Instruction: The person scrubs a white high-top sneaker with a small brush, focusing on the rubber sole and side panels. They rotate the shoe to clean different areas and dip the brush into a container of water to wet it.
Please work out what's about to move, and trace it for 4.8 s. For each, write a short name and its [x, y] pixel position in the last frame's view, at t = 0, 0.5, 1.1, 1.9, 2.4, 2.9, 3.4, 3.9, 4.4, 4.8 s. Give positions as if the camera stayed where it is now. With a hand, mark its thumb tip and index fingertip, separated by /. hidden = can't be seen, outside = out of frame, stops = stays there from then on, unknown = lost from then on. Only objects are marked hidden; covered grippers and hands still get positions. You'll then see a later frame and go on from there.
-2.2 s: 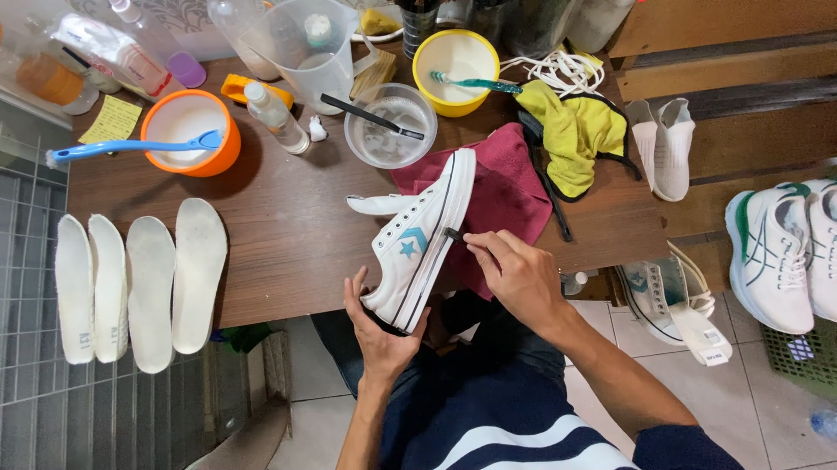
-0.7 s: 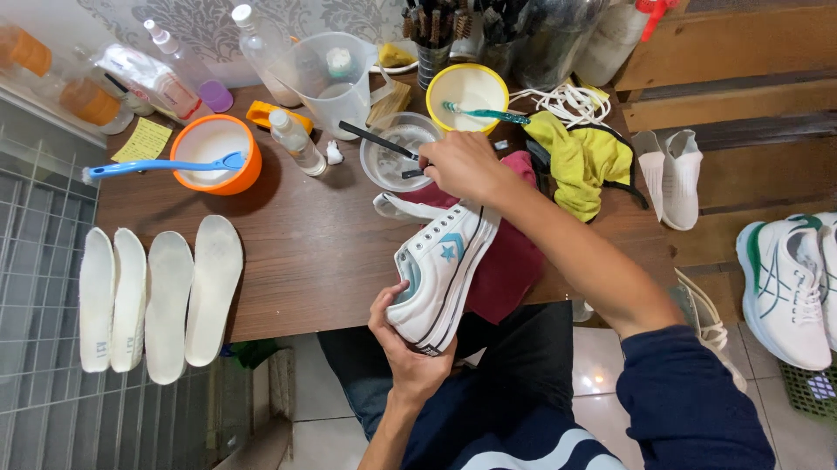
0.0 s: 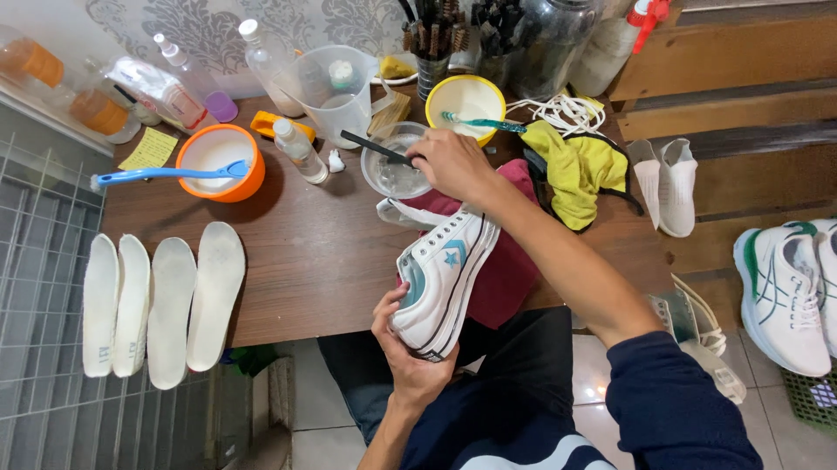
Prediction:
white sneaker with blue star logo: [443, 281] [463, 255] [472, 254] [464, 258] [457, 258] stops
small black scrubbing brush: [413, 161] [546, 250] [531, 282] [525, 264] [510, 269] [497, 269] [503, 261] [508, 296] [500, 313] [522, 279]
left hand: [455, 331]/[398, 303] [478, 301]/[412, 261] [496, 302]/[435, 263] [491, 307]/[418, 274] [481, 309]/[408, 282] [480, 312]/[399, 290] [476, 313]/[408, 289] [492, 305]/[404, 283] [485, 298]/[408, 282] [488, 305]/[407, 280]
right hand: [413, 163]/[408, 154] [542, 240]/[523, 235] [503, 261]/[527, 285] [502, 242]/[523, 267] [484, 248]/[504, 272] [471, 256]/[490, 284] [487, 240]/[494, 268] [484, 268]/[508, 295] [472, 289]/[497, 312] [498, 255]/[521, 279]

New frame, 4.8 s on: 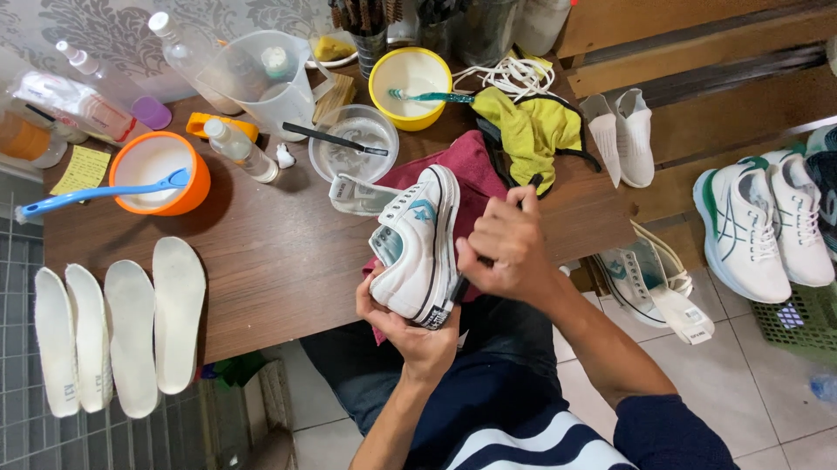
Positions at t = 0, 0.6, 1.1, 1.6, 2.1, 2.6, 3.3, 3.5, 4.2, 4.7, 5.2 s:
white sneaker with blue star logo: [416, 245] [413, 251] [411, 251] [409, 255] [412, 255] [410, 254] [405, 259] [403, 260] [397, 258] [400, 256] [403, 252]
small black scrubbing brush: [484, 258] [477, 263] [478, 252] [470, 294] [472, 296] [474, 265] [464, 262] [465, 242] [451, 254] [467, 218] [462, 281]
left hand: [456, 289]/[370, 275] [447, 295]/[364, 284] [452, 292]/[367, 285] [453, 295]/[367, 291] [452, 287]/[376, 285] [443, 298]/[365, 286] [440, 301]/[357, 288] [436, 302]/[353, 291] [430, 300]/[345, 291] [434, 298]/[347, 291] [431, 303]/[360, 286]
right hand: [456, 238]/[483, 259] [450, 244]/[473, 264] [454, 231]/[477, 257] [445, 274]/[468, 291] [447, 272]/[472, 292] [451, 243]/[474, 269] [442, 240]/[465, 266] [449, 224]/[466, 249] [432, 234]/[450, 257] [457, 201]/[467, 225] [444, 256]/[471, 290]

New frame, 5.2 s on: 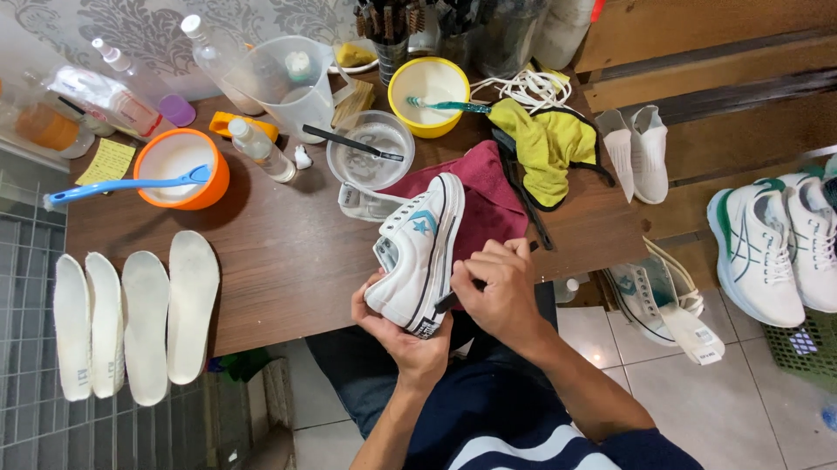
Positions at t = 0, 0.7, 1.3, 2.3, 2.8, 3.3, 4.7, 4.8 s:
white sneaker with blue star logo: [417, 253] [424, 253] [426, 253] [447, 262] [445, 258] [445, 254] [417, 258] [418, 259]
small black scrubbing brush: [473, 286] [500, 264] [501, 274] [580, 234] [573, 230] [563, 255] [530, 240] [533, 241]
left hand: [442, 305]/[373, 284] [465, 292]/[377, 277] [475, 290]/[384, 272] [495, 280]/[419, 260] [491, 277]/[413, 254] [496, 270]/[414, 248] [467, 275]/[381, 255] [467, 276]/[381, 254]
right hand: [457, 260]/[482, 294] [473, 249]/[491, 282] [472, 254]/[492, 286] [545, 208]/[571, 243] [525, 223]/[550, 251] [509, 257]/[533, 289] [488, 226]/[516, 253] [484, 234]/[515, 262]

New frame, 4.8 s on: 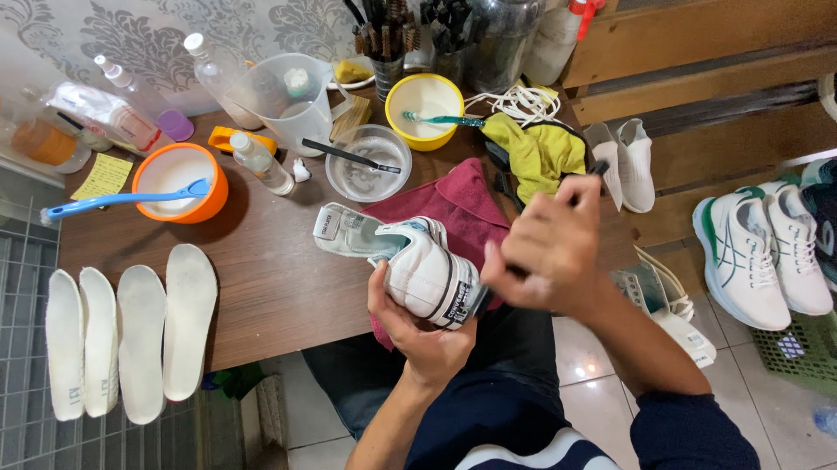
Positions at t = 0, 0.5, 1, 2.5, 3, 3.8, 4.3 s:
small black scrubbing brush: [532, 245] [542, 241] [546, 232] [516, 225] [518, 242] [514, 223] [501, 247]
right hand: [486, 240]/[516, 266] [517, 216]/[541, 250] [500, 215]/[526, 243] [481, 201]/[513, 235] [479, 218]/[514, 253] [480, 200]/[510, 228] [466, 233]/[497, 255]

